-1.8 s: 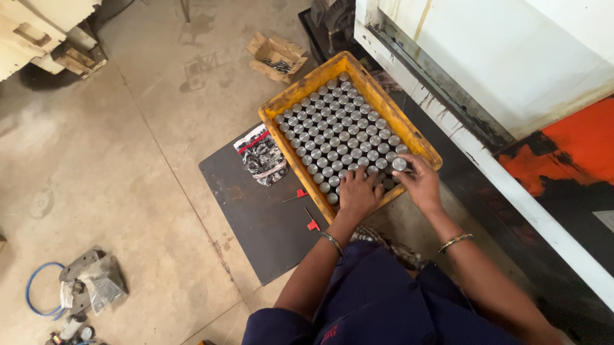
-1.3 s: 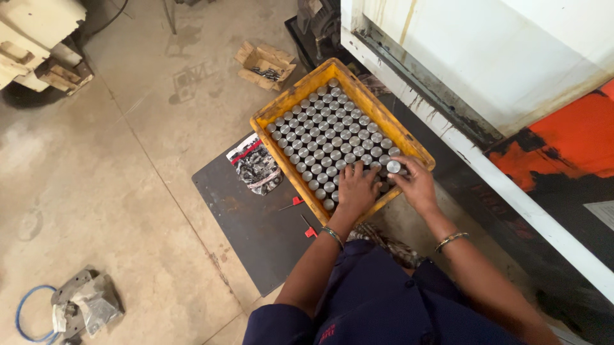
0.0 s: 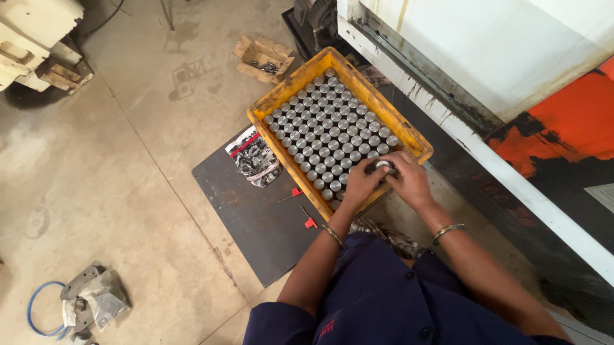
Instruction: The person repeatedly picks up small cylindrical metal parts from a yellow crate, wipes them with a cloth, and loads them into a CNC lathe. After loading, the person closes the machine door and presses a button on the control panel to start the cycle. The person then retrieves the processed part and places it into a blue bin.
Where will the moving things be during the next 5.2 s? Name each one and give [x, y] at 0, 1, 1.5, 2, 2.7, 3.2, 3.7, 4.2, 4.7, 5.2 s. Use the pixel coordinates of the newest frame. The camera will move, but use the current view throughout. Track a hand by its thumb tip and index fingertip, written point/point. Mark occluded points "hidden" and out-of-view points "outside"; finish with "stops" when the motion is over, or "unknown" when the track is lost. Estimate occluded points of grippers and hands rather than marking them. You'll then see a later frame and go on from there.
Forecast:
left hand: [386, 169]/[379, 162] [352, 172]/[355, 164] [353, 171]/[356, 164] [353, 170]/[356, 164] [366, 180]/[363, 180] [365, 180]/[362, 179] [366, 173]/[362, 165] [367, 175]/[352, 148] [367, 169]/[347, 145] [366, 178]/[381, 164]
right hand: [385, 175]/[383, 158] [384, 174]/[387, 160] [387, 164]/[389, 164] [389, 162]/[388, 164] [384, 170]/[386, 172] [384, 168]/[385, 171] [383, 166]/[384, 165] [385, 170]/[389, 171] stops

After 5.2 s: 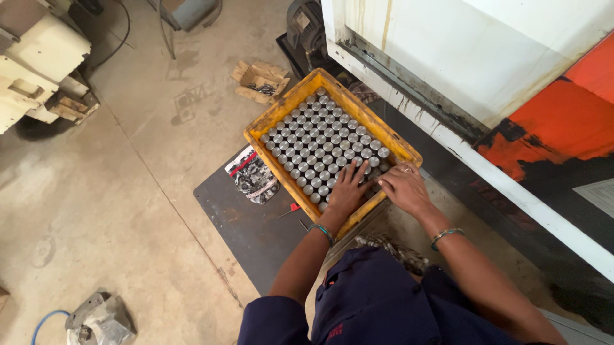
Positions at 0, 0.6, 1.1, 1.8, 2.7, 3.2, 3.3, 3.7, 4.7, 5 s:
left hand: [363, 190]/[377, 176] [356, 192]/[370, 179] [353, 196]/[359, 187] [383, 187]/[378, 166] outside outside outside outside outside outside
right hand: [381, 183]/[381, 182] [379, 184]/[380, 184] [379, 204]/[377, 180] [602, 177]/outside outside outside outside outside outside outside

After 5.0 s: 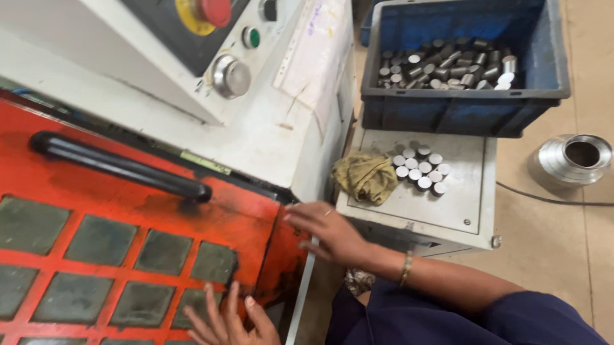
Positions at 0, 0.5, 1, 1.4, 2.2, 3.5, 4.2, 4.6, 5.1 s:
orange sliding lathe door with grid window: [67, 249] [67, 249] [67, 249] [67, 249] [67, 249] [67, 249] [67, 249] outside outside
dull metal cylinder blank: [402, 172] [402, 172] [402, 172] [400, 173] [383, 177] [352, 218] [342, 201] [336, 210] [318, 260]
left hand: [247, 295]/[238, 288] [316, 226]/[318, 221] [348, 211]/[348, 202] [347, 211]/[347, 200] [365, 210]/[350, 192] [360, 226]/[341, 211] [293, 215]/[292, 213] [185, 164]/[181, 160] [199, 157]/[199, 158]
right hand: [301, 243]/[289, 217] [412, 173]/[408, 161] [402, 182]/[405, 170] [398, 183]/[400, 168] [377, 192]/[374, 175] [362, 228]/[345, 207] [349, 212]/[334, 192] [345, 218]/[332, 196] [333, 252]/[321, 233]

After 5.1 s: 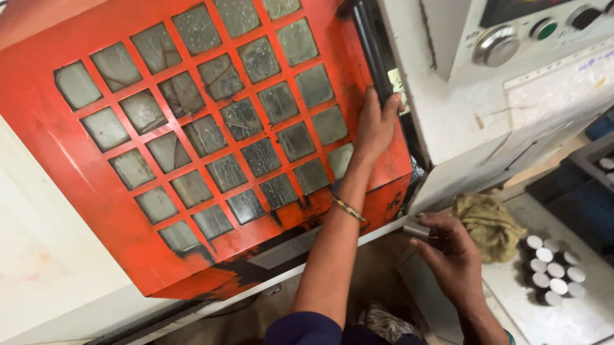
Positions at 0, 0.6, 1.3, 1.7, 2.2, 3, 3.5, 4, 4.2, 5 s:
orange sliding lathe door with grid window: [224, 127] [91, 188] outside outside outside outside outside outside stops
dull metal cylinder blank: [416, 230] [338, 235] [248, 199] [225, 124] [219, 114] [211, 99] [201, 97] [204, 98] stops
shiny machined metal cylinder: hidden hidden [199, 97] [199, 97] [205, 98] [217, 108] hidden hidden hidden hidden
left hand: [397, 94]/[392, 95] [286, 148]/[289, 150] [143, 208]/[142, 205] [152, 218]/[134, 214] [147, 230]/[132, 227] [142, 233]/[129, 231] [143, 231]/[130, 230] [144, 233]/[131, 232] stops
right hand: [416, 243]/[424, 222] [345, 244]/[347, 228] [263, 203]/[261, 195] [234, 121]/[233, 115] [209, 87]/[215, 105] [219, 98]/[219, 91] [213, 93]/[215, 98] [213, 93]/[219, 101] stops

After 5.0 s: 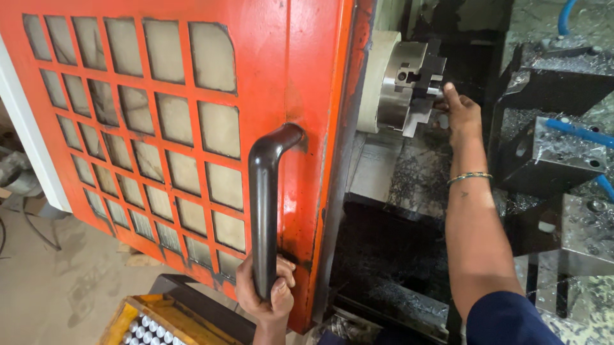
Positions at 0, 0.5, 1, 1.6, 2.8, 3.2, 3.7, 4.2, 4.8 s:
orange sliding lathe door with grid window: [167, 167] [166, 163] [172, 166] [175, 154] [386, 205] [489, 273] [522, 268] outside outside
shiny machined metal cylinder: hidden hidden hidden [419, 221] hidden hidden hidden outside outside
left hand: [278, 274]/[266, 249] [278, 274]/[266, 249] [282, 276]/[267, 250] [276, 271]/[274, 243] outside outside outside outside outside
right hand: [448, 83]/[440, 98] [448, 80]/[441, 97] [443, 83]/[439, 86] [425, 205]/[420, 197] unknown

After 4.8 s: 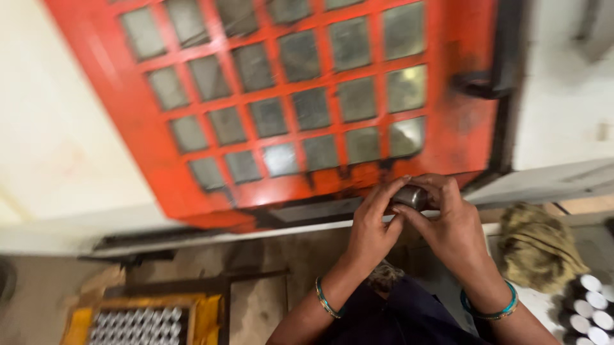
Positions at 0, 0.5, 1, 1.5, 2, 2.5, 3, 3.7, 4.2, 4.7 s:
shiny machined metal cylinder: [411, 197] [271, 251] [190, 304] [195, 306] [213, 293] [195, 310] [151, 337] [199, 309] hidden hidden
left hand: [400, 211]/[406, 174] [275, 261]/[254, 225] [196, 306]/[180, 280] [177, 318]/[173, 289] [206, 294]/[202, 278] [194, 304]/[191, 297] [156, 335]/[153, 325] [165, 343]/[164, 337] outside/[166, 340] outside/[169, 340]
right hand: [401, 208]/[423, 178] [273, 265]/[263, 238] [203, 304]/[180, 292] [210, 303]/[186, 291] [223, 295]/[194, 293] [208, 309]/[174, 310] [163, 343]/[131, 343] [205, 313]/[201, 301] [210, 312]/[214, 296] [211, 300]/[215, 296]

